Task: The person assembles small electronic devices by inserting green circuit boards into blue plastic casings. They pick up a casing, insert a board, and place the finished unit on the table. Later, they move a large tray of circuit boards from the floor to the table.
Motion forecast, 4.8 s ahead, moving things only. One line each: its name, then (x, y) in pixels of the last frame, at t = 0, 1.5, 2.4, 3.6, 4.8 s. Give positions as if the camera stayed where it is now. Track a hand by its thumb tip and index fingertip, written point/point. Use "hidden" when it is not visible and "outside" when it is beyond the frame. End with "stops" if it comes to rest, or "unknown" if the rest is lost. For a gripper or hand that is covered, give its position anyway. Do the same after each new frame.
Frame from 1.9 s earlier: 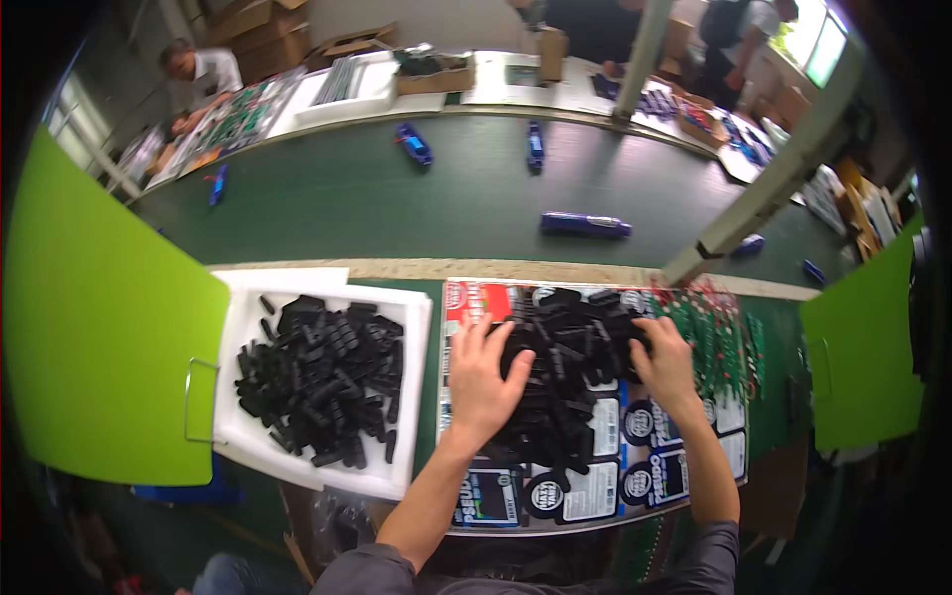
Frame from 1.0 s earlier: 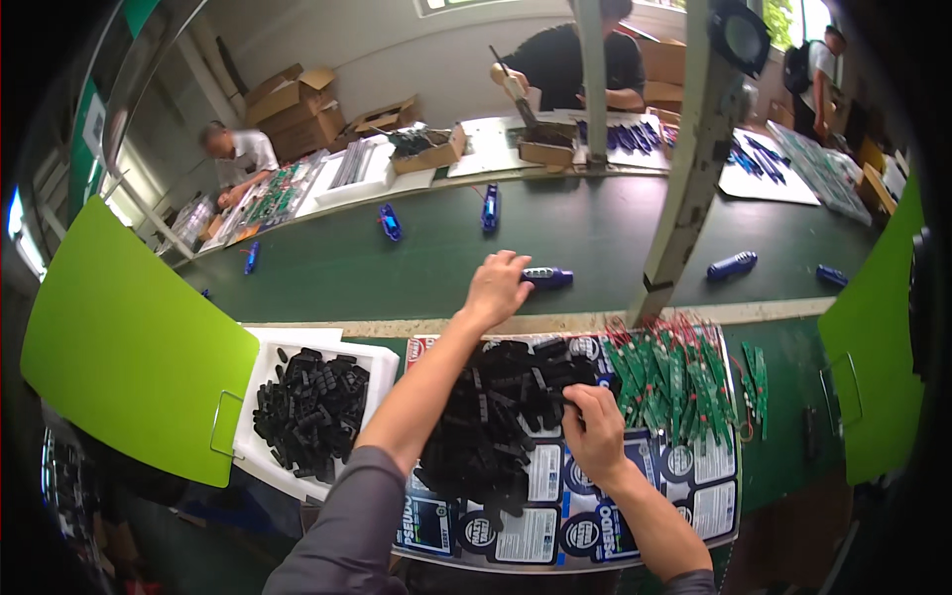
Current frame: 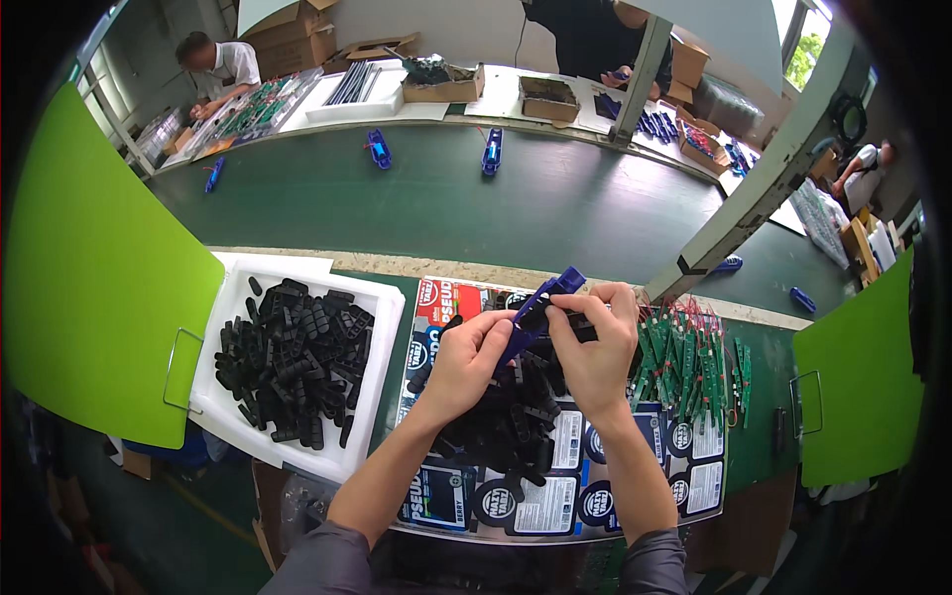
blue plastic casing: (534, 317) (518, 323) (493, 319) (504, 321) hidden
green circuit board with red wires: hidden hidden (528, 344) (506, 340) (505, 339)
black button strip: (537, 312) (512, 315) (501, 304) (512, 306) hidden
left hand: (508, 323)/(521, 318) (498, 334)/(496, 323) (485, 318)/(505, 318) (484, 321)/(507, 307) unknown
right hand: (554, 313)/(562, 301) (684, 347)/(696, 335) (555, 314)/(556, 290) (523, 319)/(530, 296) (524, 322)/(530, 300)

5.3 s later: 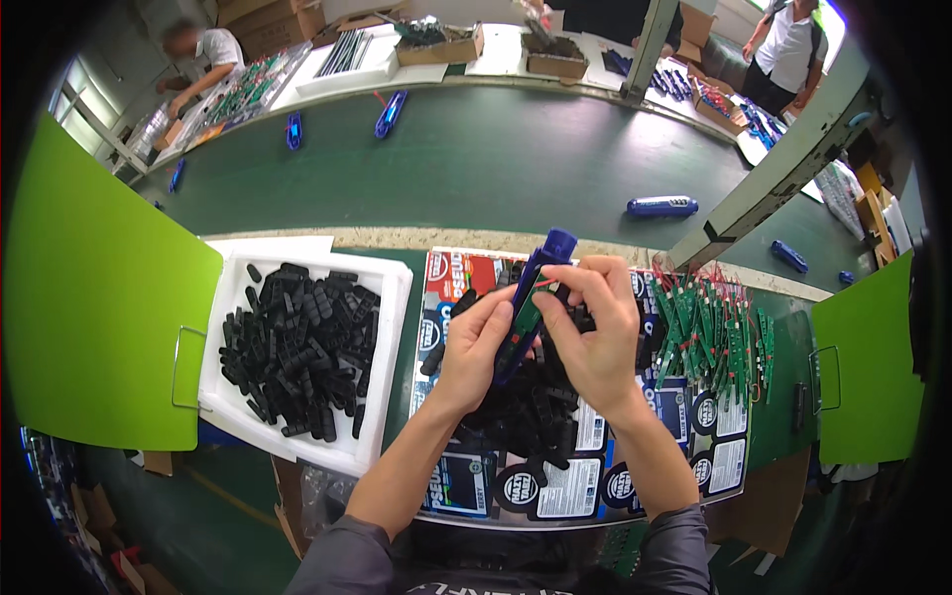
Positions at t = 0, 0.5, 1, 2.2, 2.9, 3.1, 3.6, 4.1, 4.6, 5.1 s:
blue plastic casing: (531, 305) (552, 298) (512, 310) (510, 172) (382, 177) stops
blue plastic casing: (662, 207) (662, 207) (662, 207) (662, 207) (655, 199) (663, 295) (617, 384) (640, 423) (621, 404) (581, 362)
green circuit board with red wires: (527, 315) (547, 303) (509, 319) (513, 172) (383, 177) stops
black button strip: hidden hidden hidden (606, 342) (600, 336) (630, 319) (597, 353) (585, 369) (570, 358) (569, 318)
left hand: (505, 303)/(529, 285) (526, 323)/(533, 288) (519, 294)/(524, 256) (485, 180)/(477, 153) (603, 212)/(600, 196) (581, 284)/(591, 271) (565, 369)/(569, 347) (553, 384)/(557, 370) (549, 377)/(550, 365) (555, 343)/(558, 313)
right hand: (544, 298)/(552, 270) (545, 292)/(588, 239) (571, 296)/(593, 254) (608, 348)/(614, 328) (601, 350)/(606, 332) (634, 329)/(641, 312) (609, 355)/(626, 349) (611, 376)/(625, 341) (724, 333)/(733, 323) (689, 355)/(699, 331)

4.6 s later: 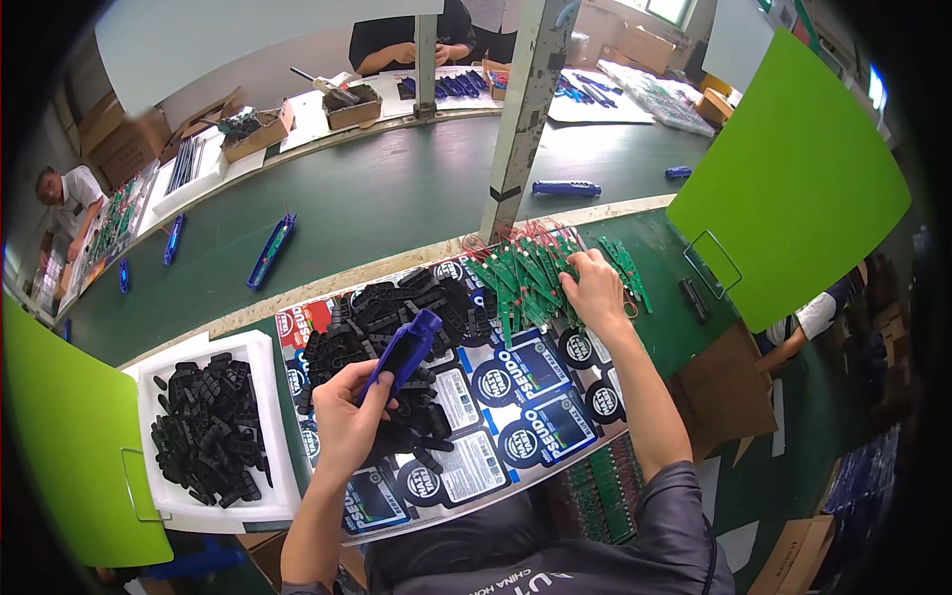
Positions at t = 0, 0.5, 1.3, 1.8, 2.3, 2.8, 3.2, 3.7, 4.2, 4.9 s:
blue plastic casing: (399, 357) (371, 331) (354, 335) (358, 346) (376, 329) (317, 325) (324, 272) (362, 225) (372, 204) (313, 238)
blue plastic casing: (565, 189) (565, 189) (565, 189) (565, 189) (565, 189) (565, 189) (565, 189) (565, 189) (565, 189) (435, 186)
green circuit board with red wires: hidden (474, 327) (380, 359) (377, 353) (387, 331) (323, 316) (325, 268) (363, 225) (371, 205) (319, 236)
black button strip: (402, 353) (382, 319) (365, 319) hidden hidden hidden hidden hidden hidden hidden
left hand: (388, 375)/(390, 366) (375, 344)/(377, 320) (340, 340)/(364, 318) (352, 344)/(376, 324) (378, 356)/(380, 326) (320, 336)/(321, 313) (319, 282)/(314, 268) (353, 230)/(350, 224) (379, 208)/(377, 191) (395, 231)/(396, 220)
right hand: (568, 274)/(573, 262) (491, 302)/(489, 278) (384, 342)/(374, 316) (379, 339)/(366, 312) (380, 326)/(398, 270) (448, 317)/(449, 304) (449, 344)/(460, 336) (433, 349)/(442, 338) (430, 353)/(431, 335) (439, 337)/(438, 319)

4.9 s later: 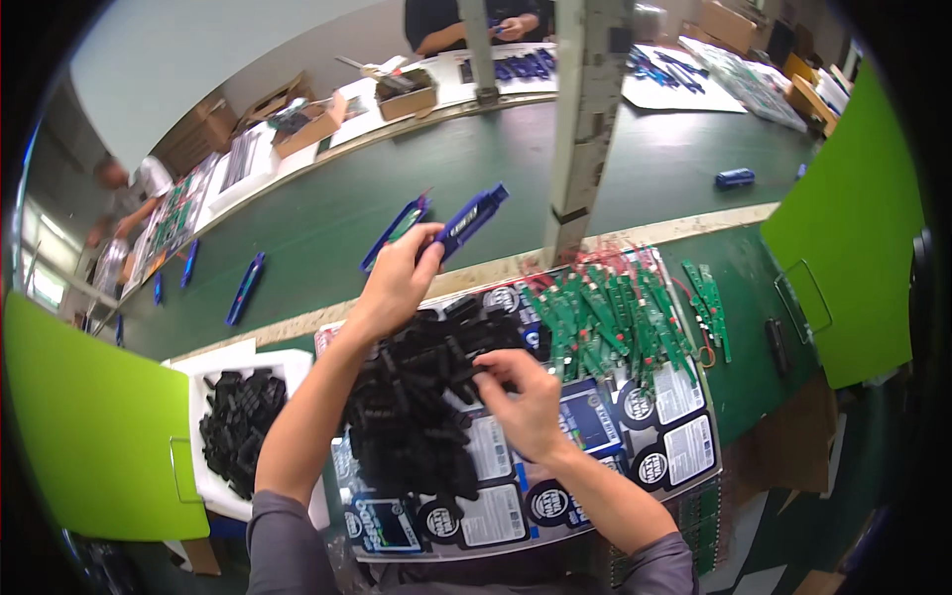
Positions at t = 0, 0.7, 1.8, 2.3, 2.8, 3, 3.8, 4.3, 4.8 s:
blue plastic casing: (464, 225) (404, 428) (428, 438) (386, 436) (387, 438) (389, 437) (412, 434) (421, 419) (349, 370)
green circuit board with red wires: hidden hidden hidden (460, 468) (422, 449) (419, 448) (441, 409) (444, 400) (370, 352)
black button strip: (470, 373) (432, 412) (449, 417) (418, 404) (418, 407) (418, 407) hidden hidden hidden
left hand: (442, 250)/(446, 234) (427, 426)/(430, 411) (423, 439)/(425, 424) (388, 432)/(414, 403) (380, 434)/(411, 409) (381, 433)/(412, 408) (427, 446)/(429, 410) (427, 438)/(428, 406) (355, 388)/(354, 358)
right hand: (483, 377)/(483, 359) (447, 410)/(453, 398) (646, 320)/(652, 310) (462, 456)/(465, 419) (426, 444)/(431, 418) (422, 443)/(427, 419) (431, 416)/(460, 359) (443, 404)/(456, 338) (503, 362)/(510, 349)

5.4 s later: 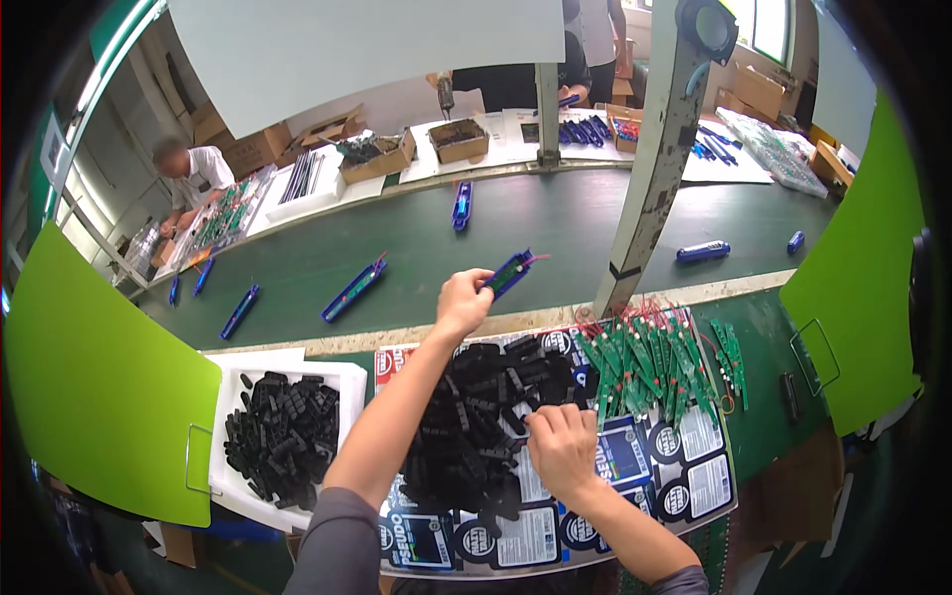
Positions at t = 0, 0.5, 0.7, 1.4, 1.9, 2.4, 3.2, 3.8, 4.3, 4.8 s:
blue plastic casing: (503, 277) (537, 270) (528, 266) (462, 286) stops
blue plastic casing: (702, 251) (702, 251) (702, 251) (702, 251) (702, 251) (702, 251) (702, 251) (702, 251) (650, 240) (469, 365)
green circuit board with red wires: (504, 275) (539, 269) (531, 265) (464, 282) stops
left hand: (486, 290)/(488, 276) (525, 276)/(521, 268) (514, 273)/(505, 261) outside unknown
right hand: (532, 434)/(531, 423) (533, 435)/(531, 425) (533, 430)/(532, 421) (537, 410)/(537, 403) (558, 382)/(560, 370) (550, 395)/(549, 388) (539, 421)/(534, 415) (512, 455)/(509, 442) (514, 456)/(513, 438) (537, 423)/(539, 412)

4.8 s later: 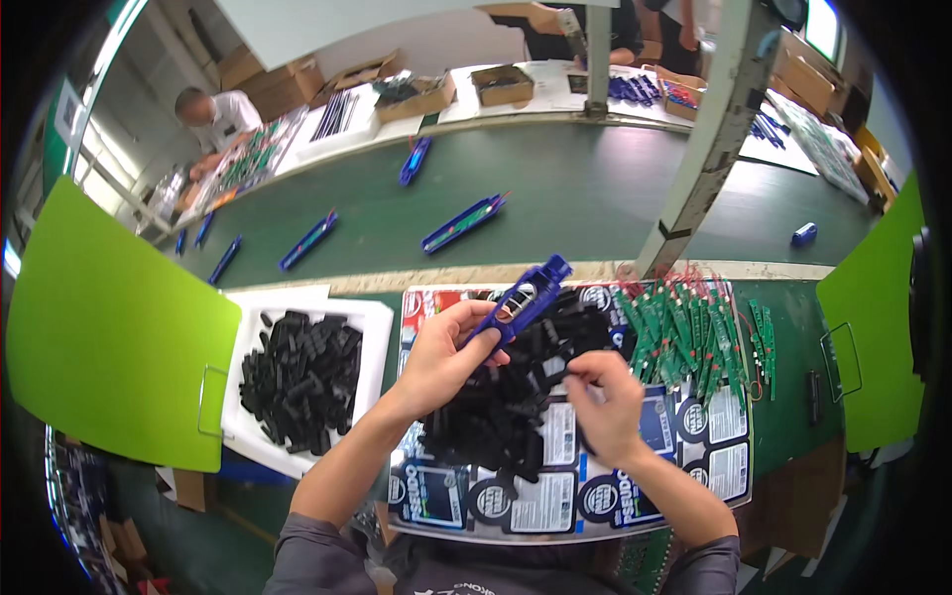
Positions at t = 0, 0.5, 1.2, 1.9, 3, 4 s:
blue plastic casing: (516, 306) (466, 391) (490, 349) (481, 354) (455, 375) (467, 379)
green circuit board with red wires: hidden hidden hidden (686, 328) (483, 397) (485, 394)
black button strip: (562, 375) (498, 383) (506, 336) (502, 350) stops
left hand: (501, 332)/(508, 312) (492, 407)/(497, 387) (490, 358)/(494, 347) (487, 366)/(494, 357) (464, 365)/(501, 345) (473, 365)/(510, 351)
right hand: (572, 381)/(576, 369) (517, 389)/(516, 375) (681, 311)/(684, 308) (681, 322)/(692, 307) (509, 380)/(516, 353) (507, 379)/(509, 355)

